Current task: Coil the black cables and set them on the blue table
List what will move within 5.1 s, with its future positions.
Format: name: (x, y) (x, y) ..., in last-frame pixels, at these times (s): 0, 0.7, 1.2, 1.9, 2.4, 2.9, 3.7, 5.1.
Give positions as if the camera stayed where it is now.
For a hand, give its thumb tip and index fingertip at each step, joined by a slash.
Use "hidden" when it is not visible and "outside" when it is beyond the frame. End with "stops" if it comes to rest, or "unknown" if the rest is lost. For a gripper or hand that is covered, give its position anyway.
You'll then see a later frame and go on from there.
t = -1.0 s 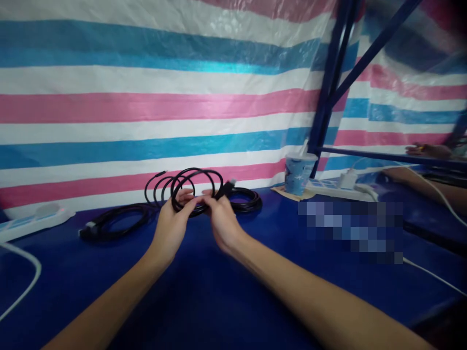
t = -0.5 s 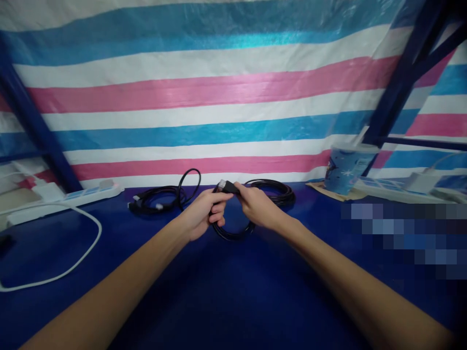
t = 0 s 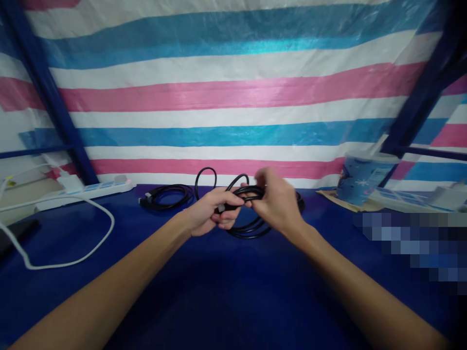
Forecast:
black HDMI cable: (242, 207) (250, 188) (239, 218) (225, 206) (218, 208) (181, 188) (175, 192) (164, 191)
black HDMI cable: (299, 200) (299, 200) (299, 200) (299, 200) (299, 200) (299, 200) (273, 196) (238, 218)
left hand: (247, 204)/(247, 208) (224, 172)/(233, 186) (246, 219)/(266, 228) (236, 200)/(233, 208) (227, 186)/(211, 193) (184, 177)/(177, 180) (193, 189)/(190, 182) (212, 176)/(218, 183)
right hand: (252, 194)/(251, 177) (262, 179)/(257, 181) (254, 194)/(241, 179) (243, 181)/(251, 194) (237, 179)/(256, 196) (229, 192)/(234, 186) (270, 205)/(273, 208) (237, 215)/(237, 206)

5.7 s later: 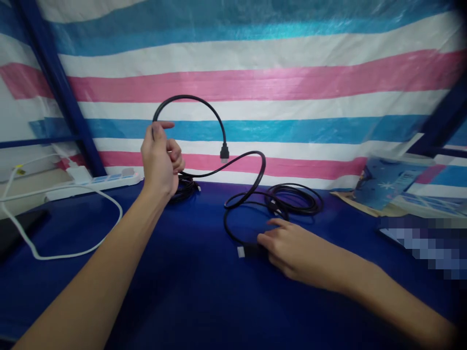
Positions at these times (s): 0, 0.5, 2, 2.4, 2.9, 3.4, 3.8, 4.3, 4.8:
black HDMI cable: (235, 180) (277, 221) (272, 193) (266, 205) (270, 213) (266, 229) (261, 222) (229, 190) (260, 229)
left hand: (154, 120)/(171, 129) (215, 171)/(223, 176) (255, 200)/(260, 206) (257, 191)/(260, 158) (263, 197)/(263, 188) (273, 203)/(285, 189) (266, 221)/(271, 219) (223, 170)/(230, 166) (252, 202)/(253, 194)
right hand: (271, 248)/(266, 255) (305, 204)/(281, 188) (251, 219)/(241, 192) (253, 223)/(257, 236) (268, 196)/(270, 194) (268, 206)/(258, 204) (274, 203)/(260, 187) (233, 238)/(218, 214) (251, 206)/(260, 213)

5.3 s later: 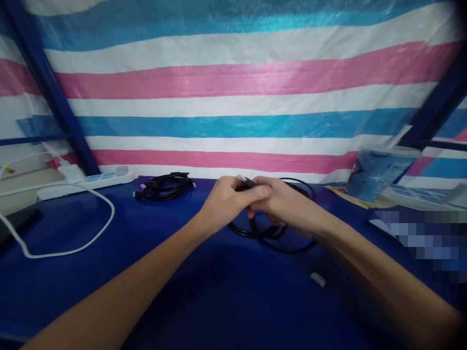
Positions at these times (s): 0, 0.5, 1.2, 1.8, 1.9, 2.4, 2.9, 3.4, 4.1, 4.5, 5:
black HDMI cable: (269, 218) (273, 203) (244, 194) (259, 209) (265, 222) (265, 205) (253, 208) (269, 177) (250, 202) (223, 179) (167, 174)
left hand: (268, 186)/(259, 203) (282, 212)/(266, 213) (238, 173)/(213, 181) (267, 192)/(260, 195) (281, 204)/(277, 198) (265, 209)/(267, 204) (255, 192)/(250, 190) (229, 167)/(220, 166) (245, 197)/(242, 194) (211, 165)/(196, 165) (158, 171)/(149, 167)
right hand: (248, 205)/(248, 203) (266, 199)/(252, 180) (259, 182)/(246, 181) (256, 189)/(259, 188) (264, 199)/(253, 192) (266, 190)/(256, 165) (251, 187)/(255, 189) (285, 165)/(283, 160) (251, 191)/(253, 190) (237, 187)/(238, 178) (268, 175)/(269, 167)

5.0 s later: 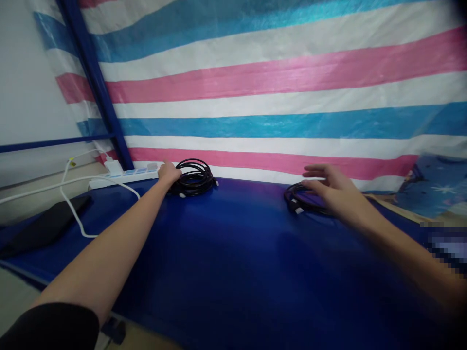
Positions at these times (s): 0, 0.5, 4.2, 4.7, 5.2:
black HDMI cable: (309, 199) (320, 198) (283, 205) (283, 204) (286, 199)
left hand: (185, 169)/(177, 165) (213, 173)/(209, 172) (262, 213)/(249, 176) (264, 212)/(250, 175) (260, 197)/(260, 200)
right hand: (302, 179)/(302, 170) (302, 209)/(304, 209) unknown

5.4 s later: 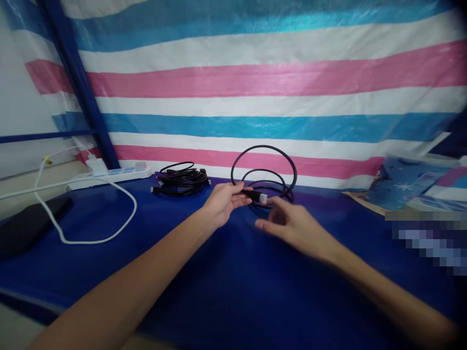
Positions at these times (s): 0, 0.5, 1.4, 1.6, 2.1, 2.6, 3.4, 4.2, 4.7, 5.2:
black HDMI cable: (265, 178) (278, 184) (273, 213) (274, 214) (276, 208) (270, 210) (273, 207) (262, 183) (293, 215) (271, 191)
left hand: (248, 183)/(251, 188) (259, 187)/(262, 191) (269, 218)/(264, 219) (282, 229)/(276, 208) (281, 206)/(268, 212) (285, 213)/(278, 211) (276, 198)/(262, 202) (229, 161)/(236, 183) (298, 204)/(289, 218) (262, 167)/(242, 191)
right hand: (258, 215)/(266, 213) (291, 183)/(281, 185) (274, 208)/(274, 204) (280, 207)/(270, 183) (290, 191)/(286, 183) (284, 203)/(269, 189) (289, 182)/(297, 202) (241, 229)/(251, 184) (306, 213)/(302, 215) (281, 191)/(275, 193)

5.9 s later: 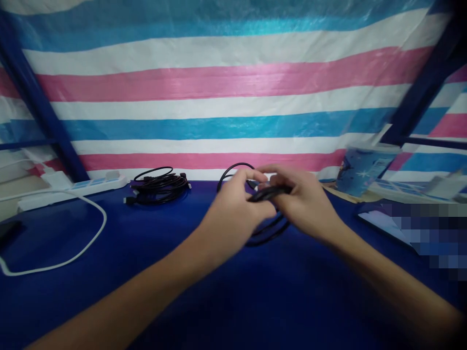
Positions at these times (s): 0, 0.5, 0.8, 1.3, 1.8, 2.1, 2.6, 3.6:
black HDMI cable: (255, 204) (250, 187) (236, 162) (285, 181) (248, 177) (269, 187) (262, 188) (222, 163)
left hand: (273, 206)/(266, 180) (256, 162)/(249, 155) (210, 145)/(211, 144) (291, 178)/(283, 183) (236, 153)/(212, 172) (245, 144)/(271, 189) (259, 176)/(232, 189) (190, 148)/(185, 175)
right hand: (266, 193)/(257, 188) (256, 158)/(242, 154) (320, 127)/(255, 144) (282, 180)/(298, 185) (254, 159)/(254, 164) (273, 168)/(275, 175) (261, 175)/(259, 171) (258, 157)/(239, 159)

